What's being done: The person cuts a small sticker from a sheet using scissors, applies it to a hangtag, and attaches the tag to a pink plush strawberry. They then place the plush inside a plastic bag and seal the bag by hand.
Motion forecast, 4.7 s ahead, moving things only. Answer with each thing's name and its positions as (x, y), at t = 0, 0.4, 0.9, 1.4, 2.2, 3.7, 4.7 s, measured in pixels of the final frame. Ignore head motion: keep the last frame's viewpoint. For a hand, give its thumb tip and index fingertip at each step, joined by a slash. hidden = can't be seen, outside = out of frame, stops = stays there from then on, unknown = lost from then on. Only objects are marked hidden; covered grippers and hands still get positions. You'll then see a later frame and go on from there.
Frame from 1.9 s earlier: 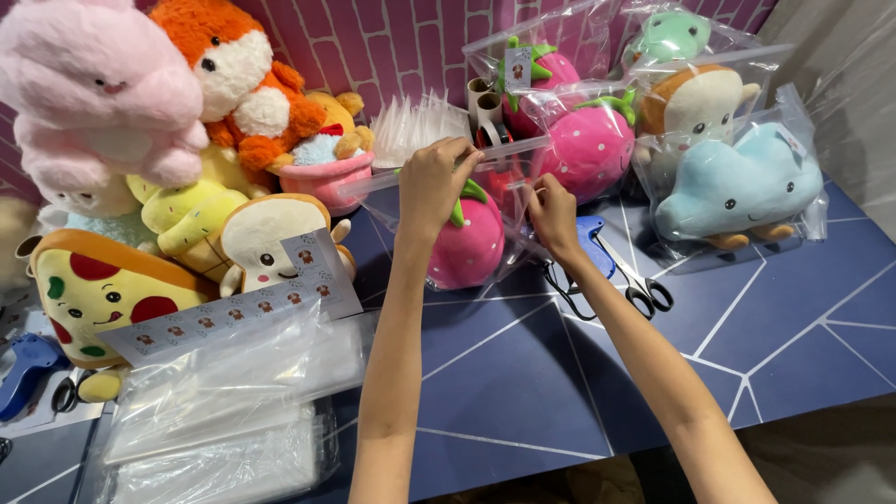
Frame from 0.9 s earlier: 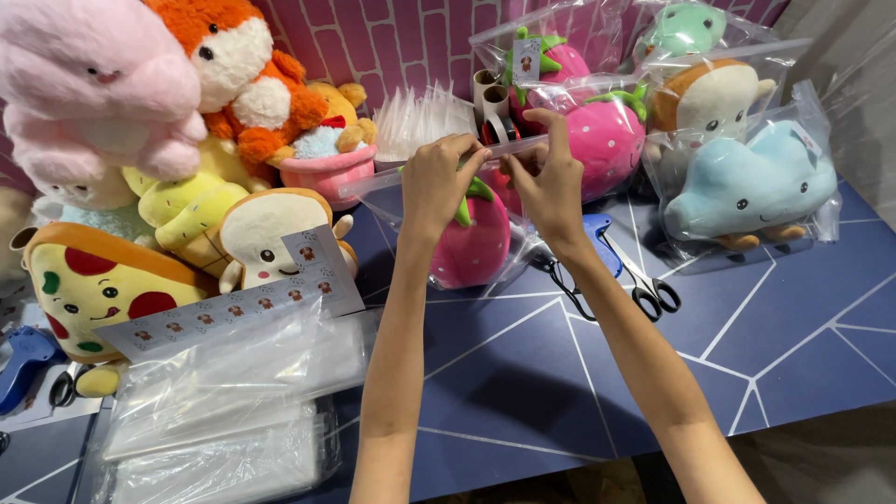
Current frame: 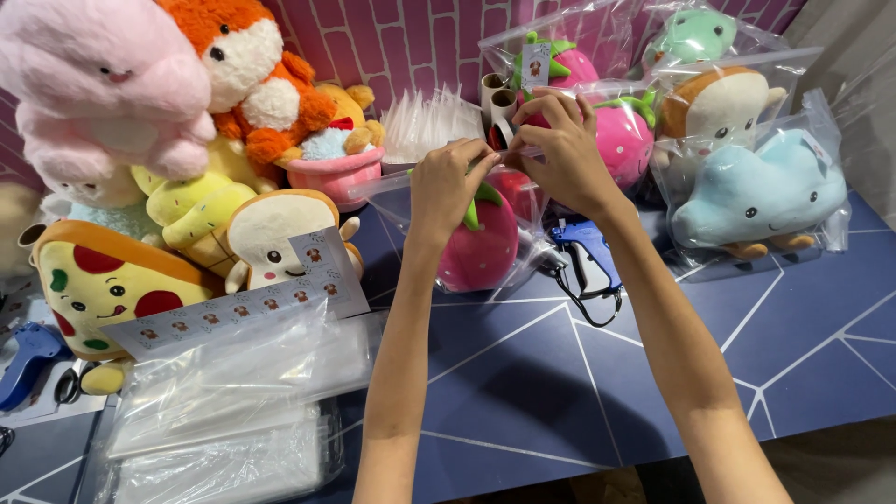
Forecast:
pink strawberry plush in clear plastic bag: (477, 238) (476, 237) (470, 233) (474, 237) (471, 247) (439, 245) (444, 245)
left hand: (494, 160)/(487, 160) (496, 164)/(485, 163) (393, 198)/(384, 168) (371, 214)/(382, 202) (401, 222)/(371, 197) (375, 212)/(376, 215) (378, 213)/(379, 218)
right hand: (507, 166)/(514, 159) (513, 169)/(516, 164) (519, 163)/(521, 156) (522, 160)/(523, 148) (505, 162)/(505, 152) (525, 173)/(526, 176) (536, 194)/(535, 196)

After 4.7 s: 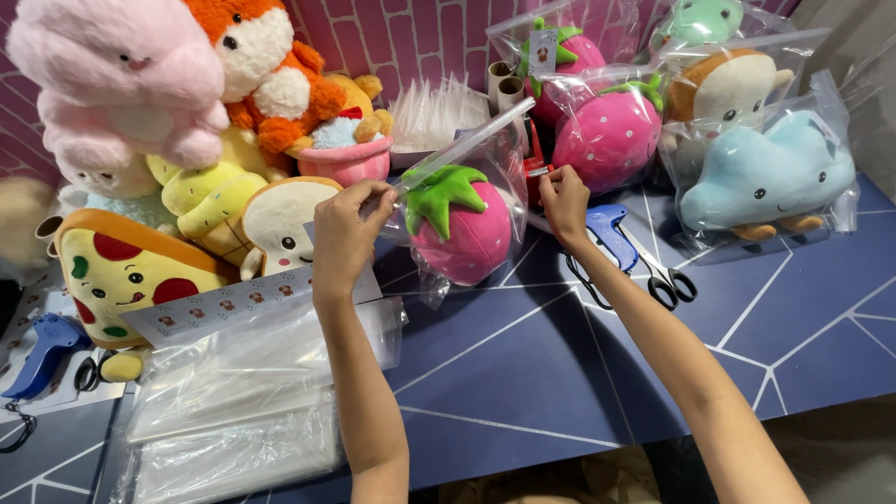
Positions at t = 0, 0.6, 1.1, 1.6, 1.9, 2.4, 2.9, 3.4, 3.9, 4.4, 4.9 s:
pink strawberry plush in clear plastic bag: (459, 224) (453, 225) (452, 229) (452, 229) (455, 229) (459, 231) (460, 232) (465, 238) (467, 244) (499, 226) (456, 205)
left hand: (395, 193)/(396, 198) (392, 189)/(393, 191) (398, 196)/(402, 196) (401, 196)/(406, 194) (405, 194)/(410, 199) (410, 191)/(413, 197) (410, 195)/(410, 195) (346, 179)/(426, 184) (424, 213)/(410, 180) (467, 236)/(427, 194) (439, 242)/(397, 178)
right hand: (545, 178)/(544, 180) (550, 133)/(547, 117) (416, 204)/(425, 174) (421, 203)/(406, 196) (425, 205)/(409, 196) (426, 198)/(432, 162) (426, 199)/(423, 175) (497, 255)/(497, 242) (501, 286)/(513, 232) (574, 237)/(549, 228) (492, 230)/(501, 185)

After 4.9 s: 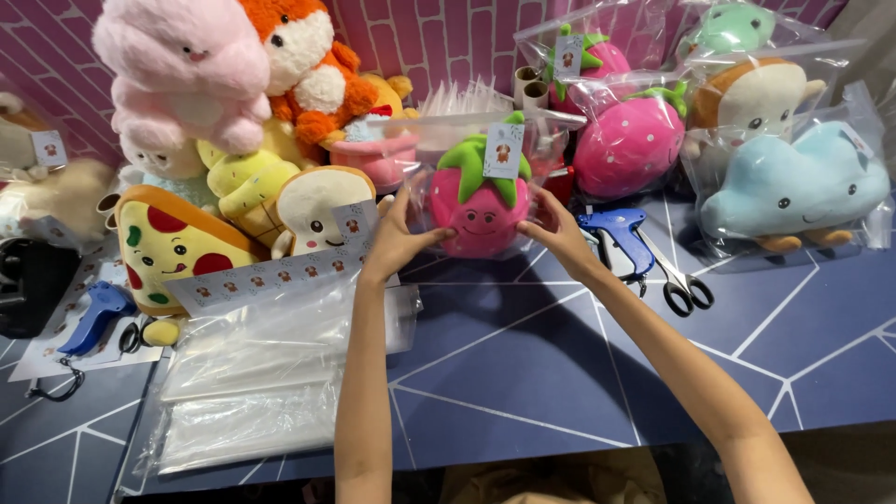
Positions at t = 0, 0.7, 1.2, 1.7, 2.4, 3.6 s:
pink strawberry plush in clear plastic bag: (479, 200) (443, 156) (457, 156) stops
lint roller with light blue handle: hidden (497, 180) (513, 190) (526, 217) stops
left hand: (460, 234)/(424, 172) (434, 177)/(388, 144) (447, 177)/(404, 141) (444, 175)/(392, 138) (411, 158)/(396, 152) (402, 153)/(371, 128)
right hand: (512, 227)/(523, 184) (500, 183)/(505, 161) (506, 207)/(512, 191) (475, 165)/(492, 136) (477, 158)/(491, 137) (532, 178)/(532, 149)

